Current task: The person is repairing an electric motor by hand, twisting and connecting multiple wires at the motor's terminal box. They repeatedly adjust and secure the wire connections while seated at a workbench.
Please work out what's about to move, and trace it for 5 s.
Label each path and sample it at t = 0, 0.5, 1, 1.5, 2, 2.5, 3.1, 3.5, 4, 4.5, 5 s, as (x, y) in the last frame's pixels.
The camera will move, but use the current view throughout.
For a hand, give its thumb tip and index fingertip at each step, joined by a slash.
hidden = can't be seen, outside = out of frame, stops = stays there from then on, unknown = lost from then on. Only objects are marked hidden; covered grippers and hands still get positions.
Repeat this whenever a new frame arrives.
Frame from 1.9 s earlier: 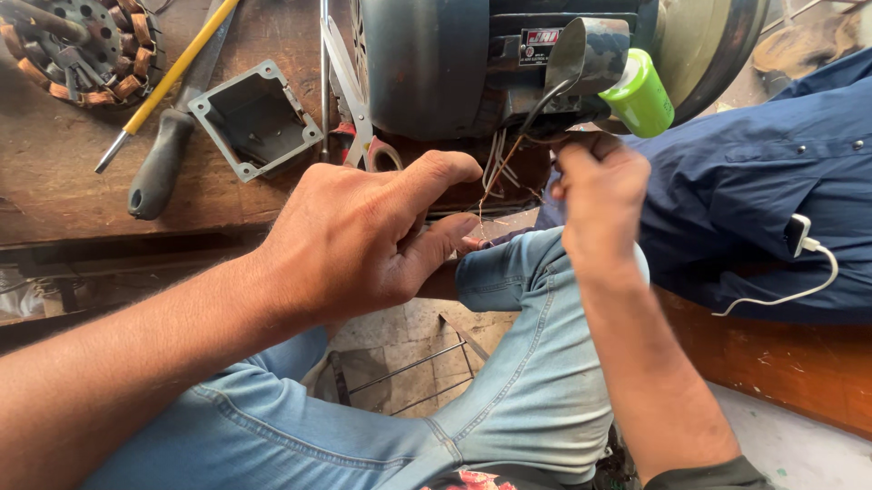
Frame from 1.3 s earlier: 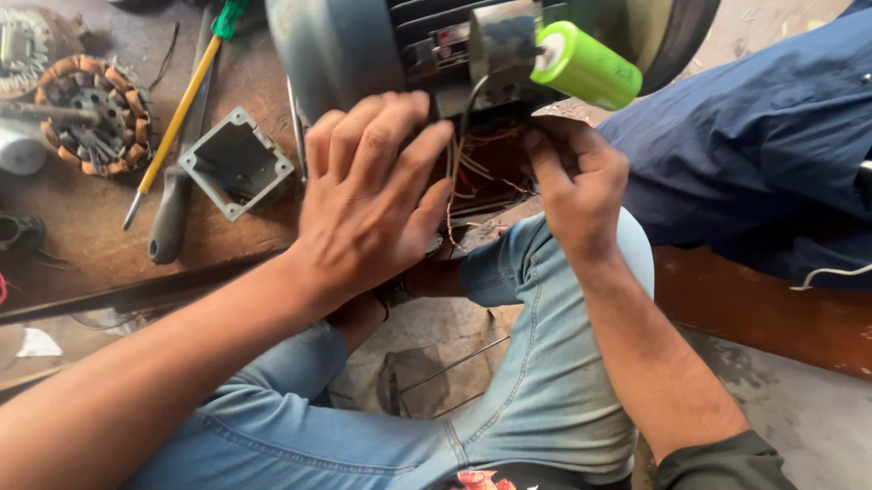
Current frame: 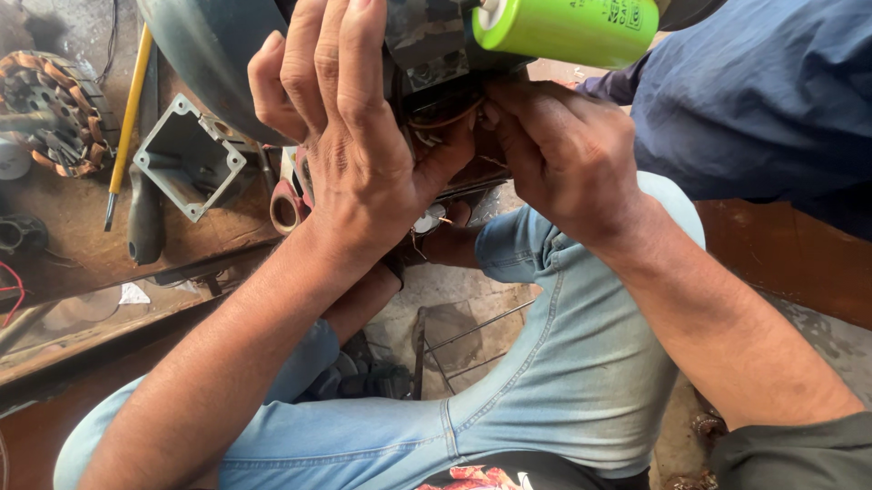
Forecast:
red-orange motor lead wire: (450, 121) (451, 119) (450, 123) (449, 118) (450, 120) (451, 119) (464, 115) (446, 118) (456, 106) (469, 105) (462, 103)
left hand: (441, 144)/(354, 37) (431, 143)/(347, 42) (429, 147)/(351, 52) (430, 145)/(350, 46) (441, 140)/(358, 42) (437, 137)/(359, 48) (428, 146)/(442, 112) (353, 259)/(356, 231) (259, 274)/(225, 269) (203, 286)/(146, 286) (267, 286)/(222, 272)
right hand: (499, 103)/(495, 83) (492, 110)/(494, 95) (505, 104)/(496, 93) (500, 103)/(496, 94) (503, 101)/(496, 95) (499, 99)/(496, 88) (485, 116)/(482, 116) (481, 111)/(479, 118) (488, 110)/(483, 108) (483, 94)/(477, 105) (485, 103)/(485, 113)

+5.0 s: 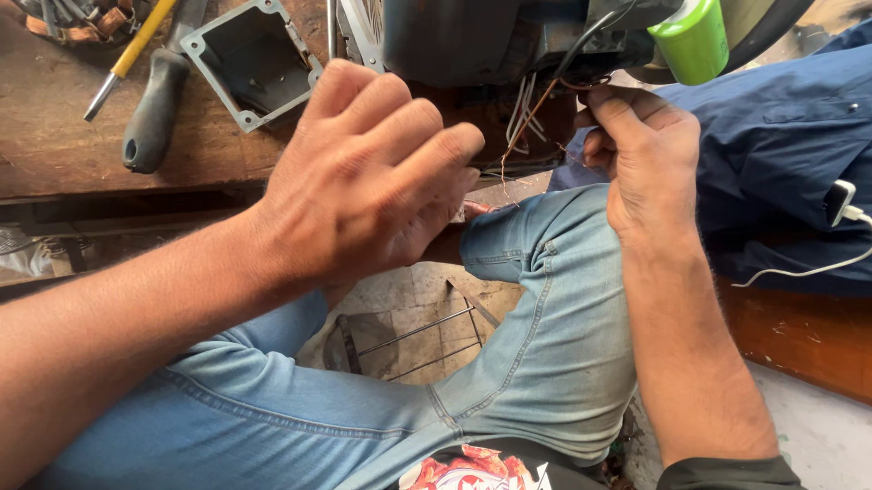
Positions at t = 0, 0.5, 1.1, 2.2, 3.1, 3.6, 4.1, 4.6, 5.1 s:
red-orange motor lead wire: (578, 86) (582, 78) (585, 82) hidden (575, 90) (576, 91) (579, 88) (591, 91) (599, 90)
left hand: (462, 179)/(473, 144) (451, 177)/(456, 148) (459, 161)/(459, 127) (580, 96)/outside (545, 107)/(569, 13) (541, 114)/(560, 20) (563, 100)/(570, 45) (571, 95)/(573, 80) (578, 98)/(586, 78)
right hand: (601, 89)/(593, 98) (611, 79)/(604, 79) (593, 100)/(611, 85) (621, 90)/(629, 80) (605, 90)/(611, 81) (606, 91)/(613, 84) (609, 90)/(616, 85) (618, 90)/(621, 84) (624, 93)/(626, 82)

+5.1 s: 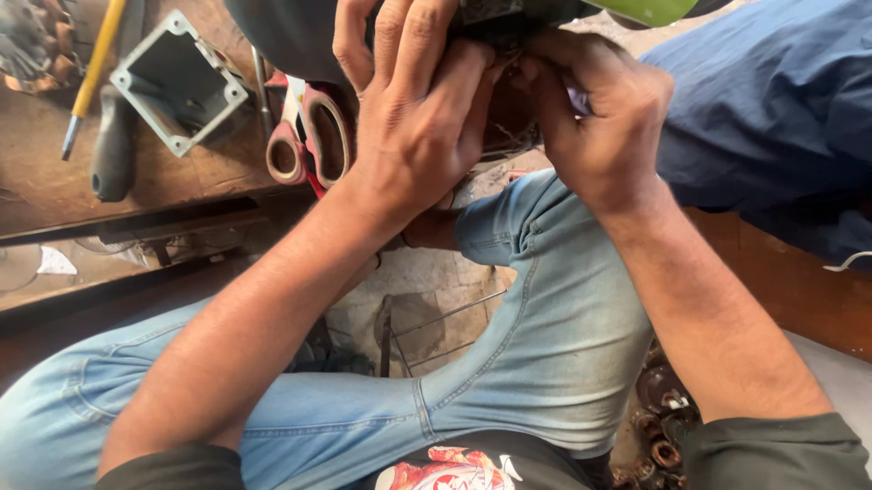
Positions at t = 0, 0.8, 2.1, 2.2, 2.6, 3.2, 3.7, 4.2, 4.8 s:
red-orange motor lead wire: (504, 60) hidden hidden hidden hidden hidden hidden hidden (474, 62)
left hand: (482, 74)/(481, 48) (10, 14)/(6, 29) (151, 111)/(16, 36) (146, 108)/(10, 34) (130, 99)/outside (137, 123)/outside (160, 137)/outside (185, 162)/outside (191, 178)/(63, 21)
right hand: (542, 57)/(537, 43) (489, 208)/(474, 192) (211, 84)/(200, 72) (223, 74)/(213, 67) (206, 59)/(203, 52) (211, 73)/(210, 66) (191, 80)/(200, 78) (249, 270)/(227, 261) (348, 294)/(341, 281)

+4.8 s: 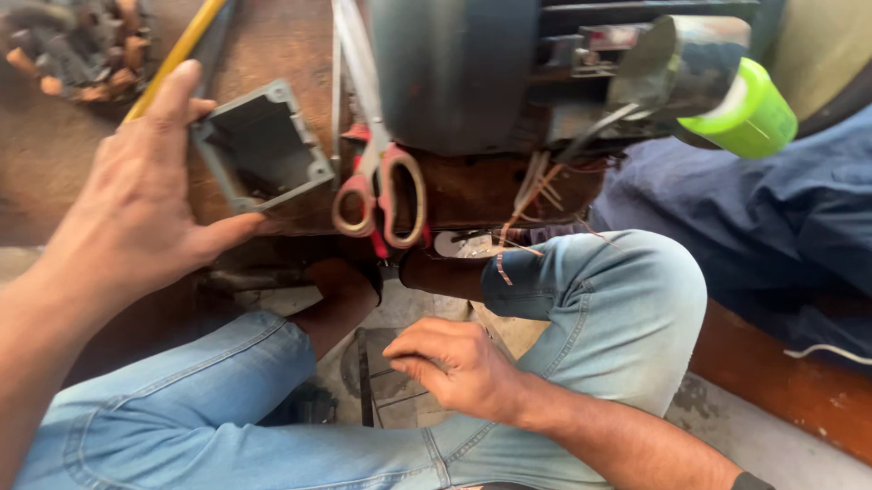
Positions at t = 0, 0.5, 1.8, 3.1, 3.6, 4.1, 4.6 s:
small metal nut: hidden hidden (605, 181) (619, 176) stops
left hand: (249, 227)/(175, 64) (298, 217)/(267, 103) (445, 337)/(445, 380) (442, 338)/(435, 380) (449, 333)/(441, 372) stops
right hand: (399, 365)/(393, 351) (452, 382)/(455, 367) (587, 199)/(605, 190) (612, 207)/(630, 178) (601, 208)/(619, 181) (603, 210)/(619, 183) (609, 211)/(613, 186)

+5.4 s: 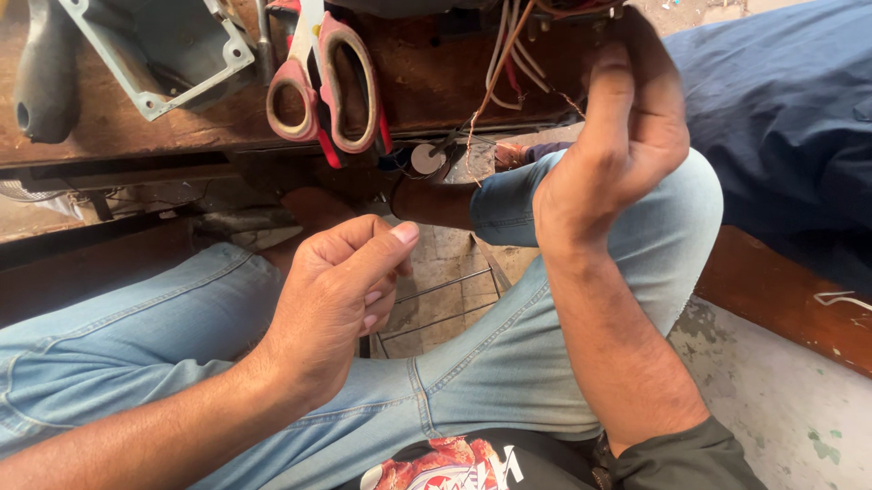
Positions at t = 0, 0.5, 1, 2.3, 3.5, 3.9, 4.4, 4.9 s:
small metal nut: hidden hidden hidden hidden hidden (458, 268) (454, 270) (506, 186)
small metal nut: hidden hidden hidden hidden hidden (437, 253) (423, 282) (409, 283)
left hand: (403, 230)/(395, 274) (403, 224)/(395, 272) (404, 225)/(394, 272) (402, 222)/(394, 272) (405, 218)/(398, 264) (403, 184)/(481, 211) (407, 198)/(496, 218) (412, 206)/(471, 234)
right hand: (619, 62)/(617, 21) (618, 50)/(620, 17) (605, 42)/(606, 26) (629, 37)/(607, 28) (609, 61)/(617, 49) (461, 265)/(474, 257) (460, 279)/(456, 258) (519, 229)/(527, 227)

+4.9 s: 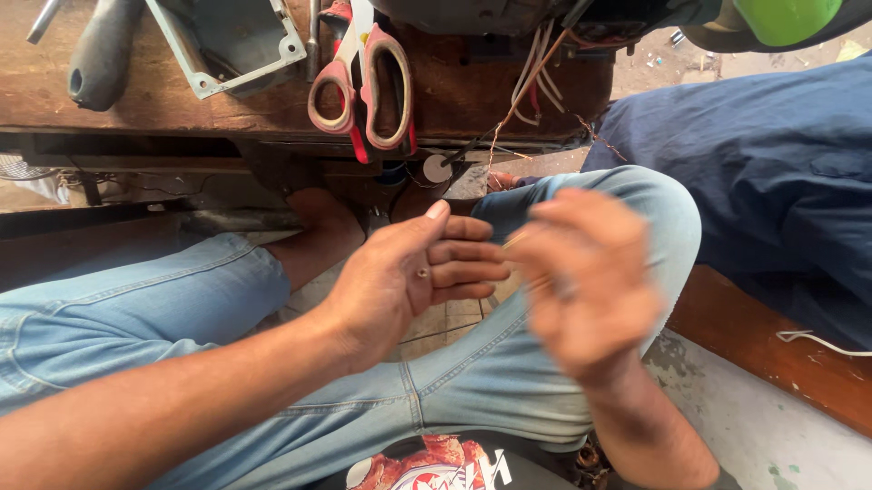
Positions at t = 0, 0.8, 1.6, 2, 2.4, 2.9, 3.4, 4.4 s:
small metal nut: (519, 192) (625, 51) (626, 48) stops
left hand: (434, 202)/(482, 235) (292, 116)/(281, 170) (285, 114)/(276, 167) (284, 109)/(272, 163) (284, 107)/(275, 162) (292, 113)/(279, 164) (288, 112)/(279, 164) (270, 113)/(263, 164)
right hand: (531, 229)/(539, 226) (616, 64)/(635, 52) (618, 61)/(629, 54) (622, 81)/(642, 55) (614, 89)/(633, 51) (613, 91)/(635, 47) (616, 83)/(638, 38) (613, 54)/(627, 54)

